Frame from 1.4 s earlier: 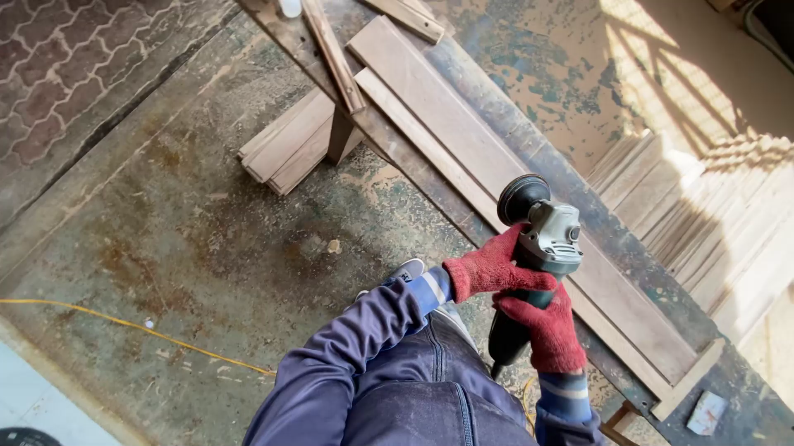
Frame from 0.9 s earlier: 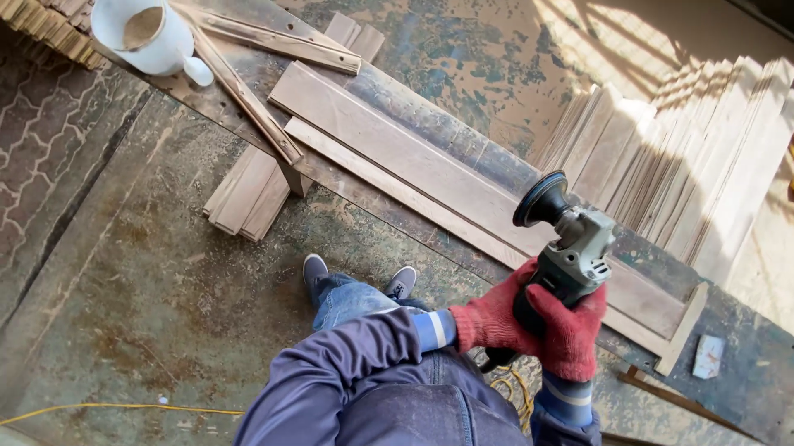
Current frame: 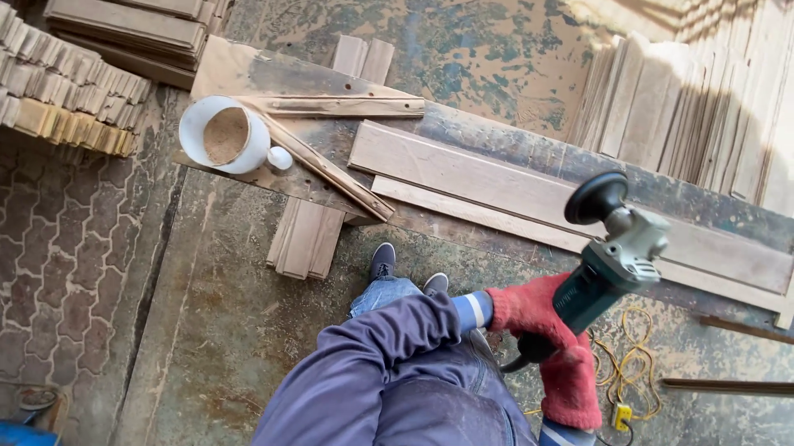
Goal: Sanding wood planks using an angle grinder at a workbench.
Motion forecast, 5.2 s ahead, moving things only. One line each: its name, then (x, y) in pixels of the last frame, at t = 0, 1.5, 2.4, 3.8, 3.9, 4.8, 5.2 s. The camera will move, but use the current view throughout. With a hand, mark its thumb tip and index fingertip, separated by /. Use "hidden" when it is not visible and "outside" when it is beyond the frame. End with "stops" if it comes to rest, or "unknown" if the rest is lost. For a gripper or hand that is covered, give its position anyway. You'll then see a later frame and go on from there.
teal and silver angle grinder: (595, 279) (564, 248) (521, 224) (419, 192) (436, 198) (508, 231) (447, 209)
left hand: (569, 347)/(587, 306) (590, 283)/(566, 258) (546, 258)/(524, 238) (441, 215)/(426, 207) (459, 221)/(446, 211) (530, 264)/(509, 245) (465, 234)/(465, 223)
right hand: (553, 341)/(555, 320) (530, 294)/(543, 292) (494, 278)/(507, 272) (410, 251)/(426, 237) (427, 256)/(442, 243) (482, 285)/(496, 277) (435, 272)/(451, 261)

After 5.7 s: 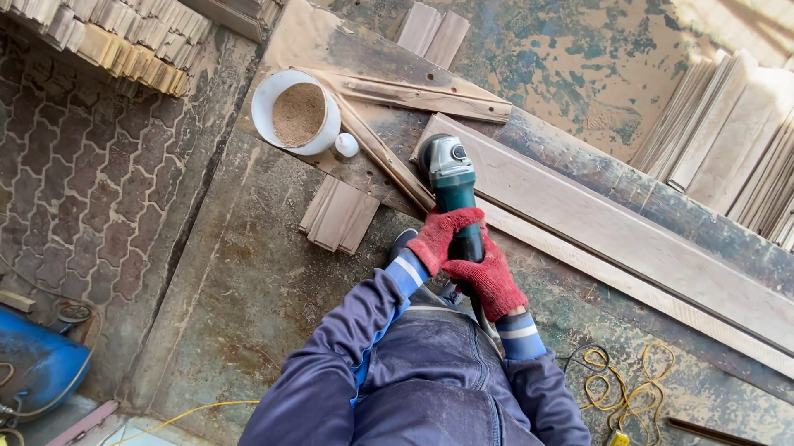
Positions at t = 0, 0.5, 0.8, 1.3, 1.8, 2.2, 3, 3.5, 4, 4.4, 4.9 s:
teal and silver angle grinder: (454, 196) (576, 249) (543, 231) (469, 195) (544, 226) (486, 211) (512, 231) (522, 210) (524, 226) (539, 240) (601, 281)
wide wooden plank: (614, 235) (614, 235) (614, 235) (614, 235) (614, 235) (614, 235) (614, 235) (621, 257) (642, 250) (642, 250) (617, 250)
left hand: (480, 215)/(466, 206) (586, 279)/(573, 258) (560, 260)/(545, 248) (492, 209)/(478, 207) (561, 251)/(547, 241) (516, 240)/(501, 229) (517, 256)/(524, 254) (528, 245)/(536, 222) (551, 256)/(549, 240) (560, 270)/(554, 265) (422, 174)/(410, 173)
right hand: (442, 266)/(461, 251) (535, 296)/(545, 296) (511, 282)/(524, 282) (460, 258)/(479, 249) (518, 286)/(531, 285) (474, 264)/(486, 262) (576, 264)/(587, 256) (581, 246)/(635, 225) (612, 265)/(644, 248) (526, 300)/(529, 293) (548, 333)/(563, 293)

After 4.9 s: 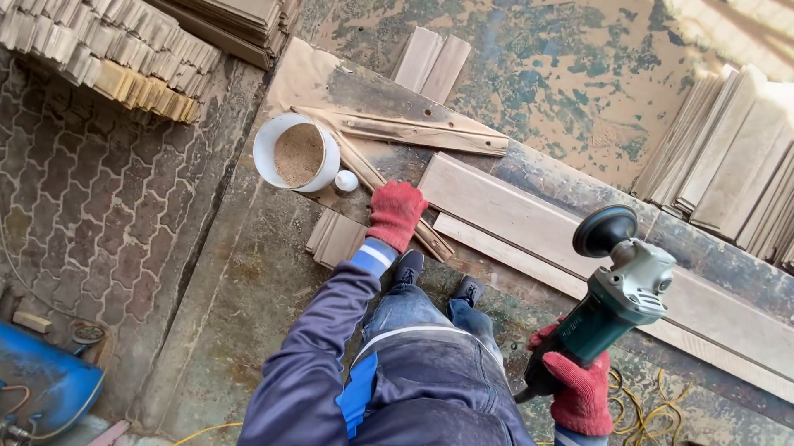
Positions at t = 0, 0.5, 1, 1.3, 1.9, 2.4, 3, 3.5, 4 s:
teal and silver angle grinder: (602, 310) (548, 288) (541, 258) (533, 253) (495, 235) (457, 216) (524, 251) (452, 209) (463, 217)
wide wooden plank: (620, 273) (613, 255) stops
left hand: (423, 201)/(412, 199) (452, 203)/(441, 201) (559, 284)/(548, 266) (550, 283)/(539, 263) (516, 264)/(509, 249) (470, 235)/(472, 232) (543, 282)/(532, 265) (471, 223)/(469, 224) (482, 240)/(479, 233)
right hand: (550, 362)/(564, 321) (511, 335)/(520, 316) (503, 308)/(524, 297) (493, 299)/(515, 289) (452, 280)/(478, 270) (418, 269)/(444, 253) (478, 295)/(504, 285) (418, 263)/(445, 248) (428, 271)/(455, 255)

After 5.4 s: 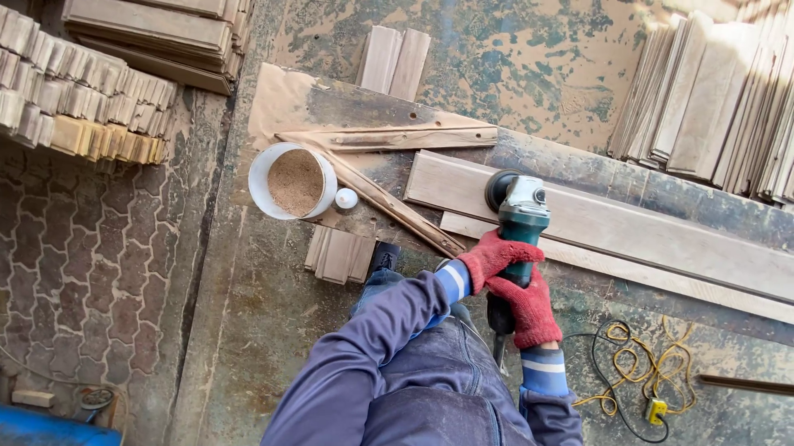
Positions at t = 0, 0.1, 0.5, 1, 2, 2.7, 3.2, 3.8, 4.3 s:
teal and silver angle grinder: (519, 232) (514, 230) (495, 226) (473, 221) (500, 222) (451, 230) (469, 235) (500, 242) (540, 262)
left hand: (537, 255)/(527, 239) (533, 255)/(521, 238) (513, 247)/(504, 236) (483, 225)/(486, 228) (529, 244)/(513, 231) (464, 288)/(477, 256) (488, 251)/(479, 241) (528, 267)/(514, 247) (556, 284)/(545, 267)
right hand: (486, 279)/(508, 270) (477, 281)/(501, 269) (464, 281)/(487, 267) (446, 280)/(469, 264) (467, 277)/(489, 263) (428, 292)/(449, 267) (439, 296)/(462, 277) (461, 293)/(483, 282) (501, 305)/(521, 297)

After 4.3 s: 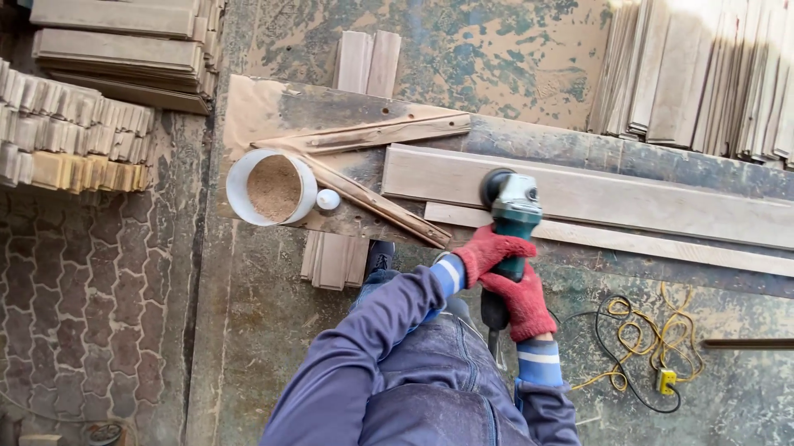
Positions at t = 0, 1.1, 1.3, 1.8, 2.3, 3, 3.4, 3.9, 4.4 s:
teal and silver angle grinder: (511, 228) (453, 222) (453, 215) (431, 198) (413, 191) (465, 206) (419, 202) (422, 199) (427, 199)
left hand: (530, 246)/(518, 233) (487, 234)/(460, 223) (481, 232)/(472, 217) (452, 209)/(438, 206) (438, 195)/(429, 194) (493, 223)/(480, 211) (443, 211)/(432, 206) (445, 207)/(433, 204) (457, 206)/(440, 205)
right hand: (480, 276)/(499, 265) (435, 280)/(452, 258) (438, 271)/(456, 251) (412, 256)/(430, 237) (397, 251)/(417, 230) (447, 262)/(464, 245) (405, 265)/(423, 240) (410, 263)/(428, 240) (412, 260)/(429, 238)

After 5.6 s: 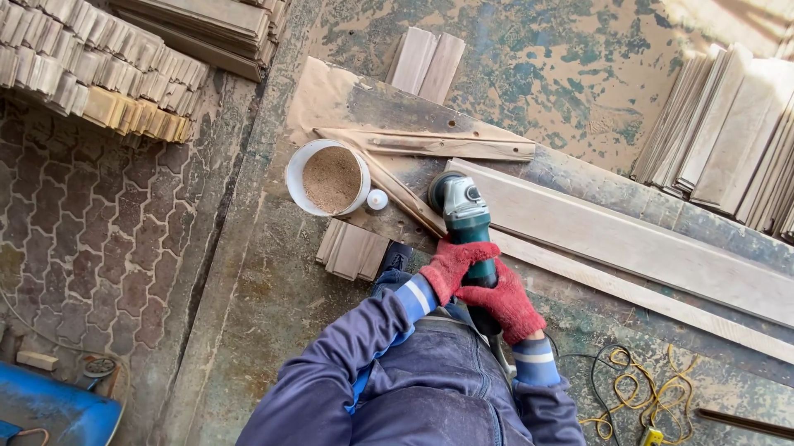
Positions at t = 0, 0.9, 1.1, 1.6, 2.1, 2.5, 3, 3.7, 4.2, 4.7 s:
teal and silver angle grinder: (469, 230) (471, 225) (504, 217) (556, 262) (521, 249) (524, 237) (589, 269) (521, 261) (547, 263) (556, 271)
left hand: (484, 251)/(484, 244) (492, 247)/(486, 238) (525, 234)/(509, 216) (573, 290)/(568, 275) (543, 269)/(528, 254) (548, 255)/(526, 240) (607, 292)/(589, 272) (548, 278)/(522, 266) (569, 283)/(547, 269) (535, 289)/(528, 274)
right hand: (454, 289)/(471, 270) (451, 290)/(470, 268) (473, 278)/(494, 262) (521, 314)/(529, 298) (491, 301)/(510, 284) (494, 288)/(513, 273) (541, 308)/(558, 303) (499, 319)/(515, 300) (519, 315)/(535, 301) (524, 308)/(540, 287)

